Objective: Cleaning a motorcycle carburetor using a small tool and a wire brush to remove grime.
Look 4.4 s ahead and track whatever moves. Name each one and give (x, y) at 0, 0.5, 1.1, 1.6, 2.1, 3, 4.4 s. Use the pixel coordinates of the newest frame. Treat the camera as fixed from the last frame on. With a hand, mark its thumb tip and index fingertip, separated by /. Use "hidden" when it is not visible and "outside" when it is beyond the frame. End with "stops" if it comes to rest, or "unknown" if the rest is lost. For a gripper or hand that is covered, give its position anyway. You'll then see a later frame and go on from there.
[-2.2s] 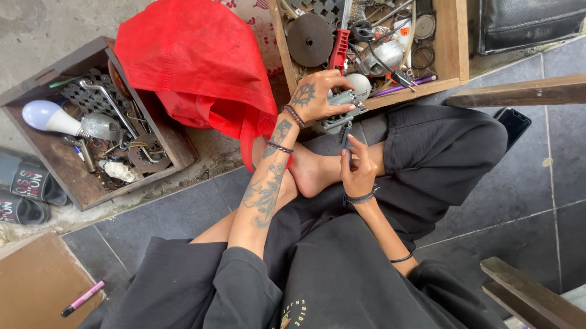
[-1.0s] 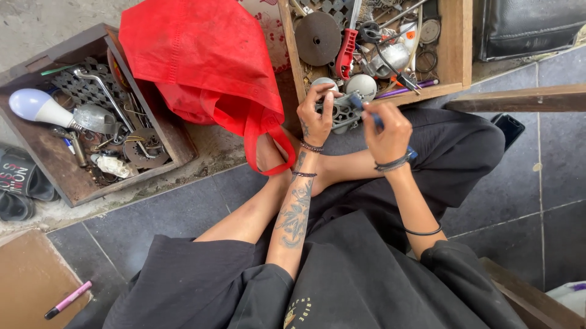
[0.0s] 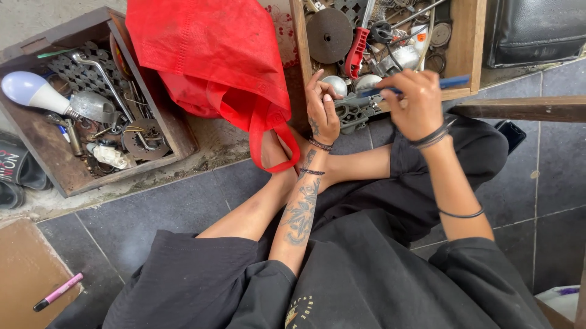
grey metal carburetor: (353, 111) (351, 113) (343, 107) (339, 107) (338, 101) stops
small blue brush: (414, 87) (375, 125) (392, 132) (396, 76) (392, 80) (387, 90) (372, 125)
left hand: (324, 94)/(321, 70) (326, 94)/(333, 76) (346, 91)/(348, 89) (253, 145)/(289, 97) (342, 122)/(346, 81) (343, 133)/(341, 88) (344, 127)/(341, 90)
right hand: (380, 93)/(379, 90) (365, 118)/(359, 105) (367, 123)/(363, 117) (356, 104)/(367, 92) (337, 111)/(352, 100) (343, 107)/(356, 98) (351, 116)/(354, 114)

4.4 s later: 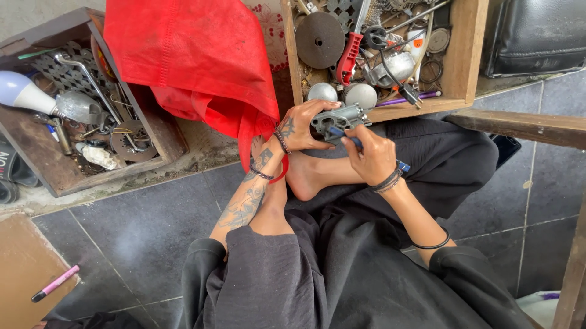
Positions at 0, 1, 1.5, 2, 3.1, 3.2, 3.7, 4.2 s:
small blue brush: (366, 149) (386, 133) (388, 132) (381, 143) (382, 100) (395, 101) (377, 148) (372, 155)
left hand: (337, 148)/(336, 109) (337, 151)/(338, 110) (337, 149)/(336, 109) (338, 149)/(335, 110) (337, 143)/(323, 86) (338, 144)/(322, 85) (338, 146)/(332, 99) (340, 146)/(332, 110)
right hand: (345, 138)/(348, 136) (349, 132)/(353, 128) (354, 127)/(359, 126) (351, 134)/(357, 133) (348, 109)/(352, 107) (361, 113)/(363, 107) (347, 144)/(349, 143) (346, 144)/(345, 138)

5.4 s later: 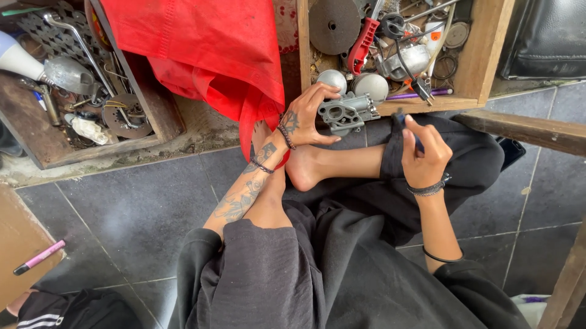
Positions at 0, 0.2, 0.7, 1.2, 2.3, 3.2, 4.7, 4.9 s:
small blue brush: (417, 142) (366, 137) (383, 135) (377, 142) (465, 74) stops
wire brush with red handle: (369, 27) (369, 27) (369, 27) (369, 27) (365, 29) (373, 108) (385, 161) (371, 138)
right hand: (408, 129)/(402, 118) (355, 123)/(351, 116) (372, 121)/(368, 114) (364, 133)/(362, 125) (363, 17)/(390, 4) (374, 125)/(377, 101) (388, 168)/(391, 150) (372, 153)/(377, 129)

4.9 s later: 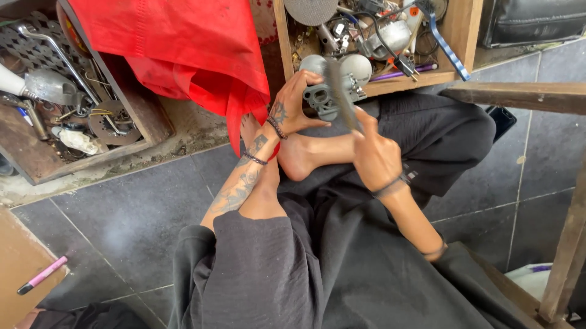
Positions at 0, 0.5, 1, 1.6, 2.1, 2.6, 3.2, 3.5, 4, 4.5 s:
grey metal carburetor: (330, 99) (327, 100) (332, 102) (343, 104) (325, 90) (317, 102) outside stops
wire brush with red handle: (352, 119) (372, 137) (380, 128) (394, 91) (396, 97) (372, 101) (412, 100) (408, 91) (368, 90) (370, 95)
left hand: (336, 121)/(322, 82) (332, 123)/(319, 86) (334, 128)/(322, 86) (337, 115)/(348, 71) (333, 113)/(306, 51) (314, 122)/(314, 85) (348, 4)/outside (351, 15)/outside (350, 94)/(339, 58) (351, 94)/(341, 63)
right hand: (356, 134)/(358, 109) (374, 148)/(377, 126) (381, 139)/(386, 118) (388, 106)/(403, 85) (393, 109)/(404, 89) (371, 115)/(381, 91) (405, 114)/(418, 97) (402, 107)/(415, 87) (369, 107)/(373, 75) (370, 114)/(375, 84)

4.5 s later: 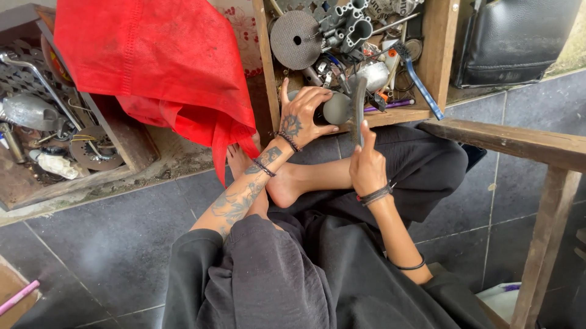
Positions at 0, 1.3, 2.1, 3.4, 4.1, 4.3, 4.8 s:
wire brush with red handle: (358, 133) (352, 128) (353, 92) (351, 98) (356, 126) (356, 106) (363, 113)
left hand: (340, 127)/(331, 98) (338, 131)/(334, 98) (333, 129)/(326, 68) (310, 107)/(321, 70) (308, 109)/(322, 75) stops
right hand: (358, 148)/(363, 120) (352, 146)/(357, 120) (357, 115)/(362, 83) (355, 120)/(361, 89) (357, 148)/(366, 119) (358, 132)/(362, 103) (364, 135)/(370, 104)

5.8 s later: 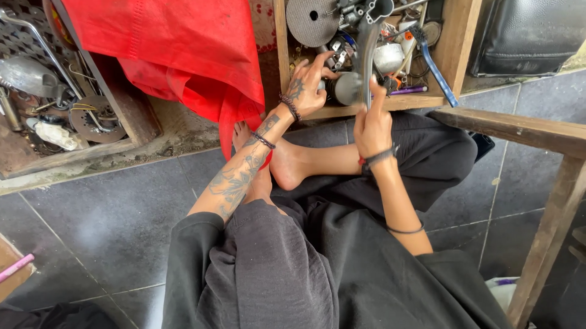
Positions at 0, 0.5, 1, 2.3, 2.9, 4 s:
wire brush with red handle: (365, 87) (362, 74) (362, 62) (352, 67) (348, 88) (343, 95)
right hand: (366, 111)/(374, 79) (361, 98)/(371, 68) (358, 86)/(372, 52) (355, 99)/(364, 64) (347, 111)/(355, 83) (341, 116)/(351, 88)

